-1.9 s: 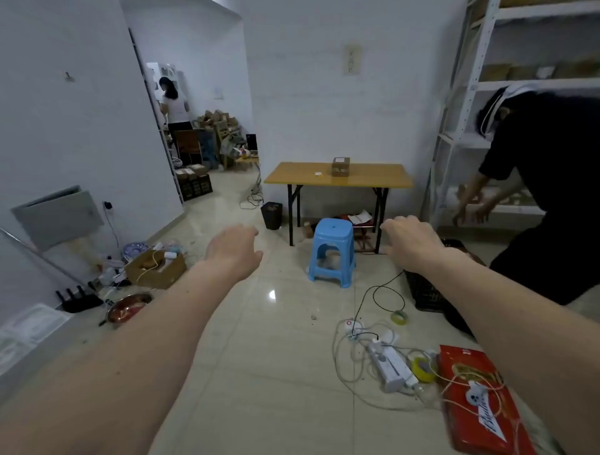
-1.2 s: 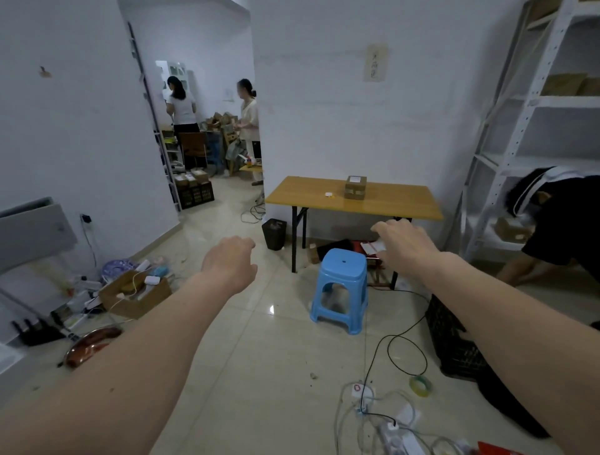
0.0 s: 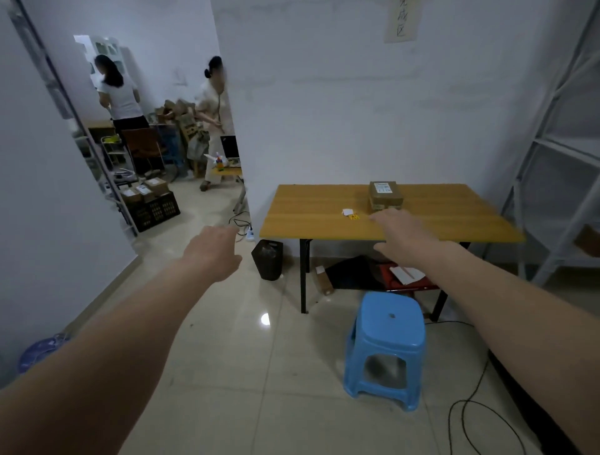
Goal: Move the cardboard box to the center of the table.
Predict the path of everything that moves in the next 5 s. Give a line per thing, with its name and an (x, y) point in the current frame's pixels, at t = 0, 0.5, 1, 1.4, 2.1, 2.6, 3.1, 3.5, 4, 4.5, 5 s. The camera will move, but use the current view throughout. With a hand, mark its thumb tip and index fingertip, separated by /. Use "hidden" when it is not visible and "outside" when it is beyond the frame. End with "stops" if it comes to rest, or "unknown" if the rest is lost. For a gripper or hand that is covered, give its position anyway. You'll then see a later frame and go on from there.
left hand: (239, 255)/(234, 232) (248, 187)/(247, 170) (274, 171)/(275, 159) (309, 163)/(309, 153) (336, 157)/(338, 151) (340, 157)/(343, 154) (344, 165)/(346, 162) (356, 167)/(357, 164) (377, 177)/(376, 176) (365, 180)/(362, 178) (369, 189)/(362, 188)
right hand: (376, 244)/(372, 217) (341, 189)/(342, 171) (337, 174)/(341, 163) (359, 163)/(362, 153) (380, 162)/(384, 155) (379, 161)/(385, 156) (376, 168)/(380, 160) (386, 170)/(388, 164) (399, 180)/(397, 175) (398, 182)/(393, 177) (407, 198)/(405, 194)

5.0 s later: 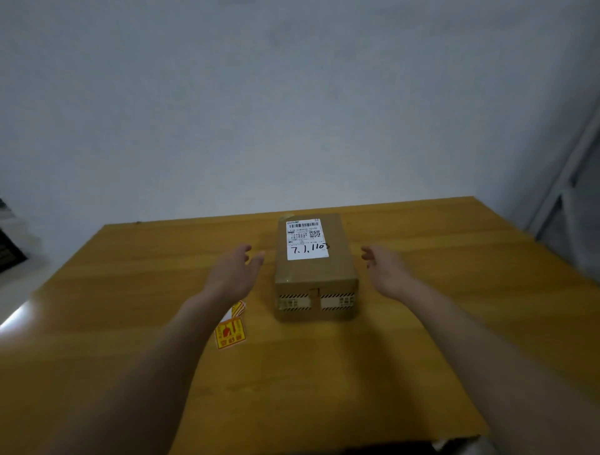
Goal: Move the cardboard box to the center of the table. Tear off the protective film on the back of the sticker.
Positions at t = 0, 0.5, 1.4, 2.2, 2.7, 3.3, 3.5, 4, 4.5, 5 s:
brown cardboard box: (314, 265) (313, 258) (299, 247) (308, 253) stops
yellow and red sticker: (230, 332) (230, 332) (230, 332) (230, 332) (230, 332) (230, 332) (240, 329) (270, 329) (296, 326) (306, 315)
left hand: (262, 252)/(250, 244) (301, 268)/(285, 249) (311, 247)/(272, 226) (263, 244)/(262, 212) (222, 321)/(216, 311) (230, 335)/(219, 322) (233, 330)/(233, 322) (268, 338)/(264, 328) (290, 322)/(287, 313) (306, 324)/(285, 307)
right hand: (370, 265)/(364, 248) (353, 293)/(340, 264) (324, 265)/(308, 235) (331, 266)/(319, 252) (248, 331)/(247, 313) (233, 341)/(238, 316) (242, 343)/(247, 315) (277, 319)/(282, 325) (302, 335)/(309, 336) (313, 323)/(317, 327)

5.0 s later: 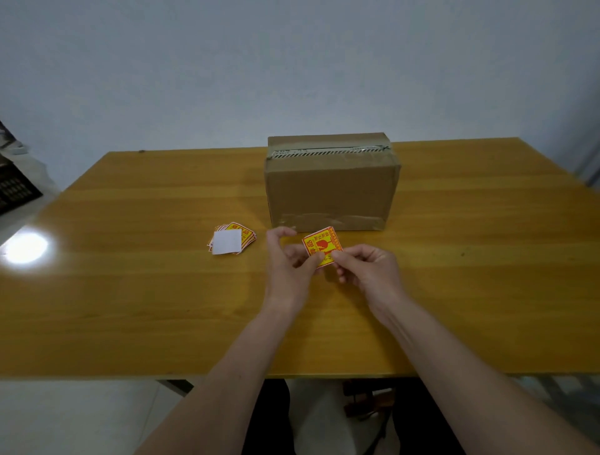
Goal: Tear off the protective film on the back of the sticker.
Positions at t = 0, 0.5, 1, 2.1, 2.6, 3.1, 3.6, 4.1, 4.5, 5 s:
yellow and red sticker: (322, 246) (333, 255) hidden (327, 260) (331, 256) (334, 252) (338, 248) stops
left hand: (322, 255)/(299, 236) (329, 262)/(331, 249) (333, 259)/(339, 253) (320, 253)/(321, 247) (325, 257)/(328, 249) (327, 255)/(329, 247) (327, 257)/(319, 240) (327, 254)/(313, 228) stops
right hand: (330, 255)/(334, 257) (343, 245)/(329, 260) (333, 252)/(336, 248) (342, 249)/(337, 247) (331, 248)/(327, 257) stops

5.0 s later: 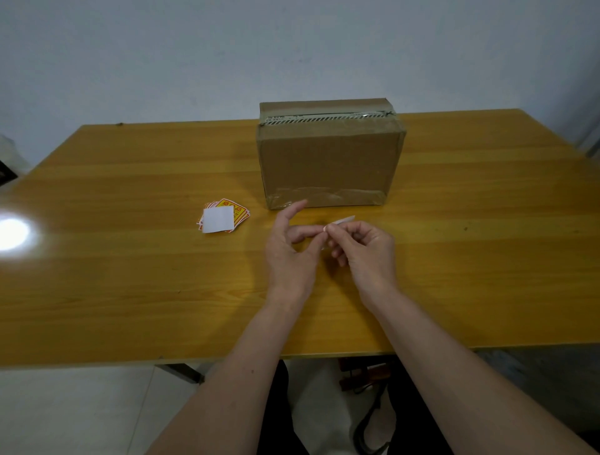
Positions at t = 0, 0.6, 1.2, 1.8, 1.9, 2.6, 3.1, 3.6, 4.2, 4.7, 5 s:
yellow and red sticker: (340, 222) (324, 232) (324, 234) (324, 229) (322, 227) (324, 227) (340, 221) (341, 221) (342, 218) stops
white sticker backing film: hidden (324, 232) (324, 234) hidden hidden hidden hidden (343, 220) (344, 217) stops
left hand: (330, 230)/(309, 198) (326, 233)/(311, 206) (314, 229)/(315, 221) (315, 225)/(322, 223) (312, 225)/(304, 201) (318, 234)/(319, 220) (326, 230)/(300, 190) (329, 231)/(299, 189) (329, 231)/(302, 192) (328, 231)/(315, 198) (327, 231)/(316, 213)
right hand: (328, 225)/(329, 234) (332, 220)/(332, 221) (341, 219)/(336, 226) (321, 230)/(323, 231) (322, 229)/(324, 230) (327, 228)/(330, 234) (327, 225)/(328, 239) (330, 224)/(328, 238) (331, 224)/(329, 236) stops

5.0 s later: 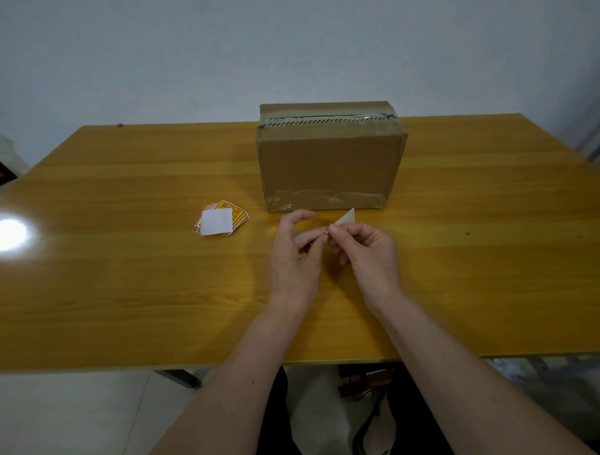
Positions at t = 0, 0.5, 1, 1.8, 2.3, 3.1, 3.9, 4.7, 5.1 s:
left hand: (327, 235)/(317, 216) (325, 236)/(315, 211) (328, 233)/(314, 206) (329, 235)/(303, 193) (327, 236)/(298, 188) (329, 239)/(305, 181) (324, 240)/(340, 214) (328, 246)/(329, 207) (328, 243)/(313, 195)

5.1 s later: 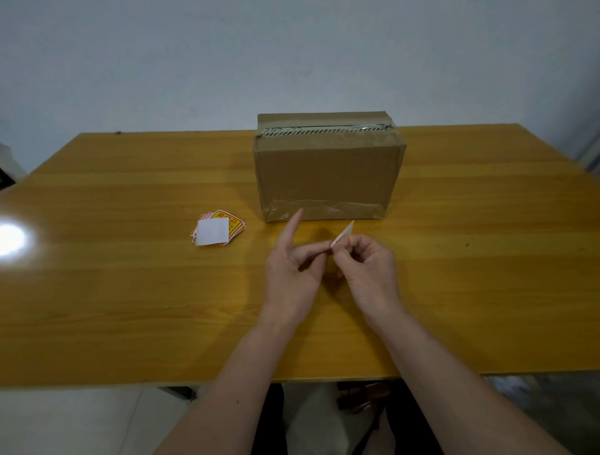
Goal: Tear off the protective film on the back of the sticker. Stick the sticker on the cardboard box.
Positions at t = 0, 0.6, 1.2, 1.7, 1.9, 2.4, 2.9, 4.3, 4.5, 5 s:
yellow and red sticker: (343, 235) (337, 235) (332, 237) (328, 235) (327, 237) (338, 236) (358, 226) hidden (333, 219) (337, 222)
white sticker backing film: (343, 235) (337, 234) (334, 235) (342, 236) (348, 238) (361, 237) (402, 231) hidden hidden (449, 244)
left hand: (326, 255)/(310, 206) (325, 247)/(307, 218) (324, 243)/(303, 218) (316, 236)/(290, 218) (313, 237)/(287, 219) (326, 233)/(298, 219) (342, 221)/(314, 207) (344, 240)/(349, 249) (322, 222)/(324, 238) (342, 241)/(341, 254)
right hand: (332, 249)/(334, 254) (323, 252)/(330, 259) (329, 246)/(332, 251) (347, 249)/(345, 247) (357, 247)/(355, 247) (368, 243)/(374, 236) (417, 234)/(413, 223) (370, 232)/(383, 230) (357, 229)/(368, 243) (342, 225)/(358, 230)

